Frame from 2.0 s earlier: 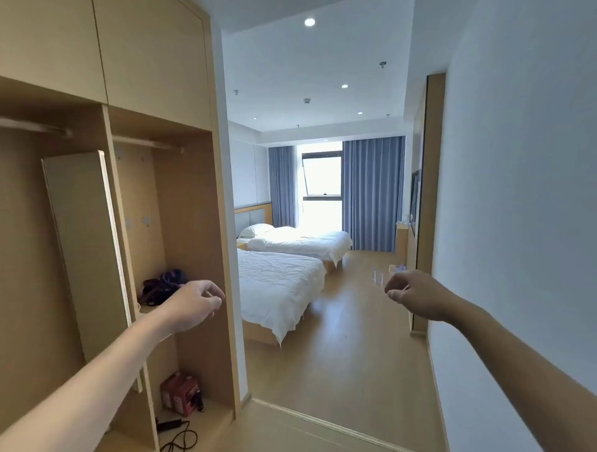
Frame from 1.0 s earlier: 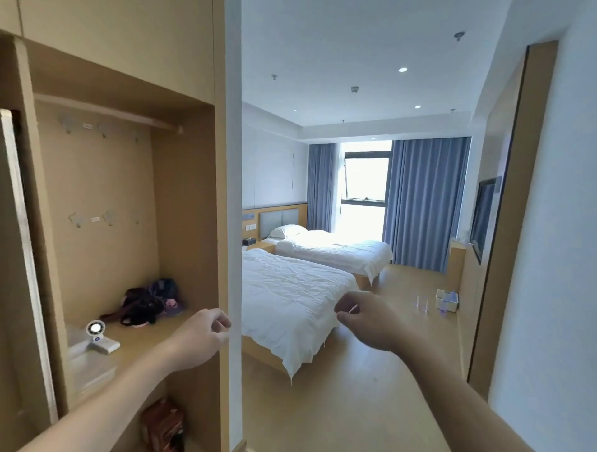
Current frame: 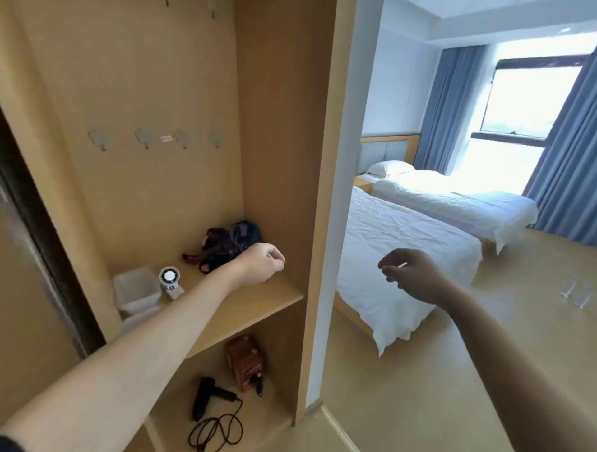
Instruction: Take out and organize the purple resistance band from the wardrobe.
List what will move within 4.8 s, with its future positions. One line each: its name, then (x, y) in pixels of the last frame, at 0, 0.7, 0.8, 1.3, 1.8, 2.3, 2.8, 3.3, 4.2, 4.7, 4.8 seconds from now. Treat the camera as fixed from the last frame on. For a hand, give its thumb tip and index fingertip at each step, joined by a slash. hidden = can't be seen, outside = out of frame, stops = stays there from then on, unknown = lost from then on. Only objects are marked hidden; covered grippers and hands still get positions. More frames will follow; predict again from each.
purple resistance band: (244, 244) (244, 244) (244, 244) (244, 244) (244, 244) (244, 244) (244, 254) (245, 254) (245, 213) (220, 200) (214, 197)
left hand: (281, 262)/(286, 264) (227, 252)/(232, 252) (216, 254)/(219, 255) (199, 251)/(205, 251) (205, 257)/(211, 258) (208, 252)/(210, 249) (215, 245)/(216, 240) (221, 246)/(219, 239) (255, 231)/(244, 226) (227, 222)/(233, 226) (219, 215)/(225, 218)
right hand: (386, 269)/(379, 270) (284, 235)/(277, 237) (266, 236)/(261, 239) (229, 236)/(222, 239) (226, 242)/(221, 244) (231, 235)/(226, 235) (238, 225)/(243, 219) (239, 231)/(241, 232) (241, 183)/(237, 182) (245, 174)/(241, 173) (246, 181)/(242, 180)

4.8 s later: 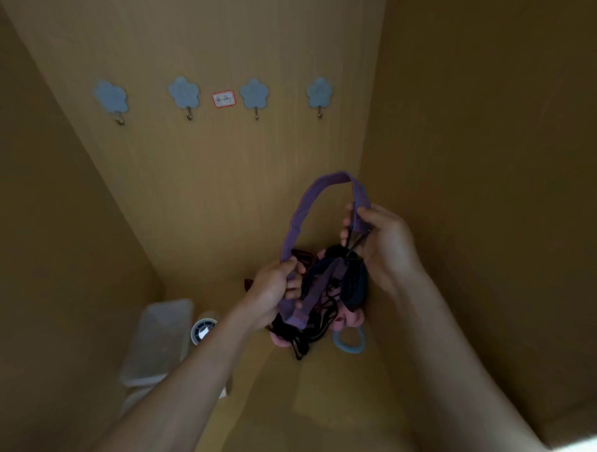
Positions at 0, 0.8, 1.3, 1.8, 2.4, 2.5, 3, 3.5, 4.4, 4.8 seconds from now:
purple resistance band: (306, 201) (294, 108) (263, 177) (268, 231) (260, 284) (259, 287) (258, 300) (261, 308) (213, 296) (223, 284)
left hand: (294, 259)/(301, 272) (240, 100)/(254, 78) (297, 84)/(320, 48) (242, 119)/(269, 102) (189, 196)/(210, 197) (183, 207)/(202, 208) (165, 234)/(179, 229) (198, 224)/(215, 209) (187, 210)/(202, 199) (175, 201)/(189, 189)
right hand: (356, 210)/(347, 210) (324, 263)/(317, 264) (270, 268)/(280, 245) (296, 331)/(303, 344) (341, 328)/(344, 351) (341, 330)/(344, 356) (337, 356)/(339, 377) (355, 365)/(349, 368) (245, 393)/(262, 377) (276, 395)/(280, 373)

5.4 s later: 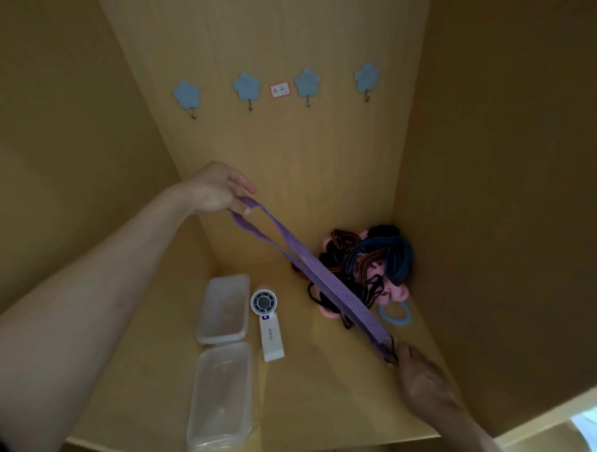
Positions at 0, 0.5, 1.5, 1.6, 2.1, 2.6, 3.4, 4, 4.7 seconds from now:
purple resistance band: (313, 268) (314, 280) (288, 319) (286, 316) (283, 306) (299, 319) (331, 374) (326, 374) (342, 332)
left hand: (247, 216)/(252, 197) (236, 209)/(246, 210) (231, 238)/(236, 234) (228, 240)/(234, 235) (220, 234)/(232, 226) (224, 265)/(241, 258) (252, 363)/(256, 329) (300, 407)/(309, 379) (340, 331)/(336, 325)
right hand: (391, 360)/(395, 356) (394, 365)/(400, 368) (404, 375)/(396, 369) (387, 391)/(382, 382) (379, 375)/(374, 356) (416, 366)/(412, 368) (418, 358)/(421, 350) (358, 381)/(365, 359) (342, 362)/(343, 343)

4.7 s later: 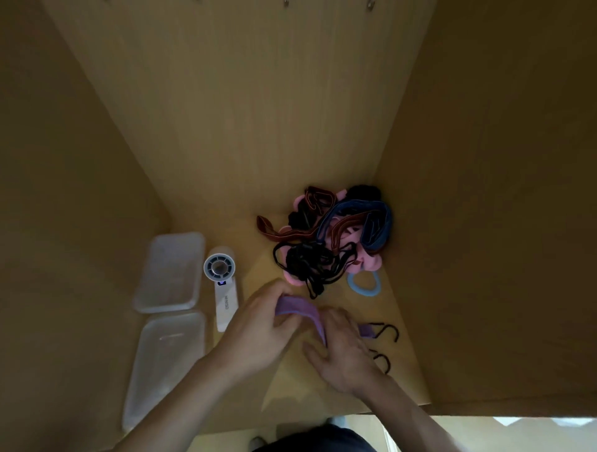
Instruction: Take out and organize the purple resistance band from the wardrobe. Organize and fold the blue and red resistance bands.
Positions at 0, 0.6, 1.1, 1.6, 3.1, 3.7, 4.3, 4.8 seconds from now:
purple resistance band: (306, 310) (277, 290) (309, 343) (324, 347) (293, 372) stops
blue striped resistance band: (373, 217) (373, 217) (373, 217) (364, 211) (327, 271) (325, 333) (305, 344) (330, 352)
red striped resistance band: (346, 225) (346, 225) (346, 225) (346, 225) (346, 225) (346, 225) (346, 225) (370, 232)
left hand: (303, 314)/(298, 308) (244, 261)/(270, 265) (261, 372)/(267, 349) (273, 364)/(276, 349) (269, 277)/(276, 278) (271, 340)/(273, 340) (242, 354)/(254, 346) (260, 351)/(268, 317)
right hand: (302, 341)/(305, 318) (282, 321)/(285, 312) (330, 363)/(329, 333) (368, 243)/(376, 218) (377, 279)/(365, 261) (344, 328)/(355, 323) (330, 368)/(330, 332) (369, 264)/(376, 239)

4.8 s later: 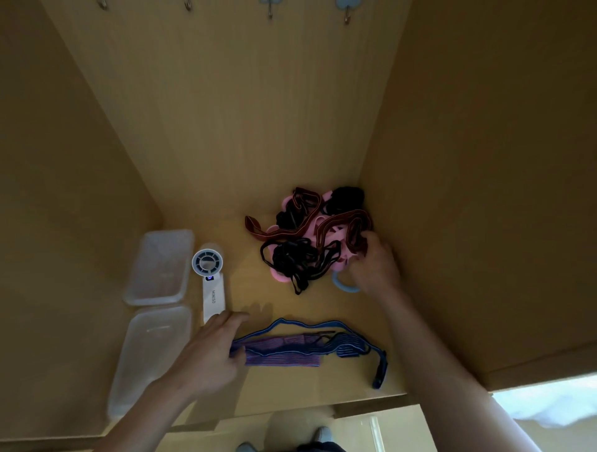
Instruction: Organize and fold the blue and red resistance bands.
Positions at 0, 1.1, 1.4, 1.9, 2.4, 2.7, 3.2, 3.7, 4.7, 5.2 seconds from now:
red striped resistance band: (349, 226) (352, 227) (345, 227) (291, 247) (278, 242) (279, 248) (290, 232) (288, 295) (297, 336) (289, 337)
left hand: (243, 341)/(252, 309) (263, 315)/(271, 288) (273, 294)/(285, 270) (291, 266)/(293, 243) (293, 259)/(297, 247) (266, 264)/(268, 261) (242, 237)/(238, 247) (304, 288)/(300, 292) (269, 339)/(271, 313) (274, 360)/(271, 314)
right hand: (350, 259)/(358, 237) (358, 249)/(359, 232) (358, 250)/(359, 234) (325, 270)/(314, 251) (311, 258)/(304, 261) (316, 244)/(316, 258) (343, 233)/(352, 245) (324, 232)/(319, 257) (329, 327)/(325, 313) (313, 329)/(326, 313)

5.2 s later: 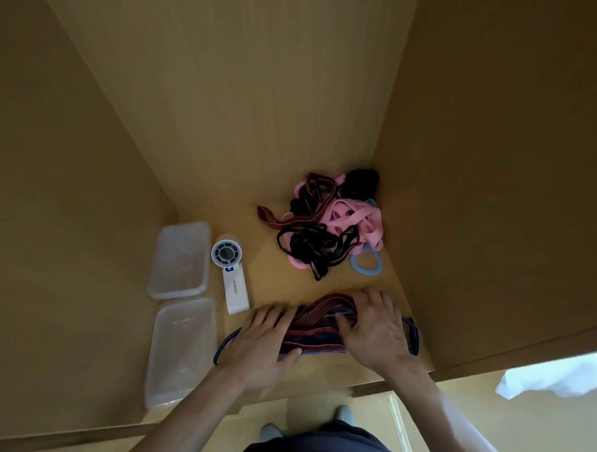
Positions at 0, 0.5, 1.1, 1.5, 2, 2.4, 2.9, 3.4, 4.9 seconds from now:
red striped resistance band: (310, 205) (310, 205) (303, 198) (290, 163) (284, 236) (303, 255) (313, 278) (329, 314) (319, 309)
left hand: (302, 345)/(295, 300) (298, 305)/(290, 273) (262, 303)/(261, 281) (263, 254)/(249, 217) (290, 235)/(303, 222) (345, 278)/(334, 246) (306, 294)/(306, 293) (313, 330)/(303, 305) (295, 295)/(280, 266)
right hand: (338, 313)/(349, 296) (335, 238)/(337, 232) (319, 214)/(317, 208) (300, 174)/(297, 168) (299, 184)/(299, 195) (303, 200)/(300, 192) (339, 254)/(336, 242) (352, 309)/(349, 303) (320, 249)/(324, 226)

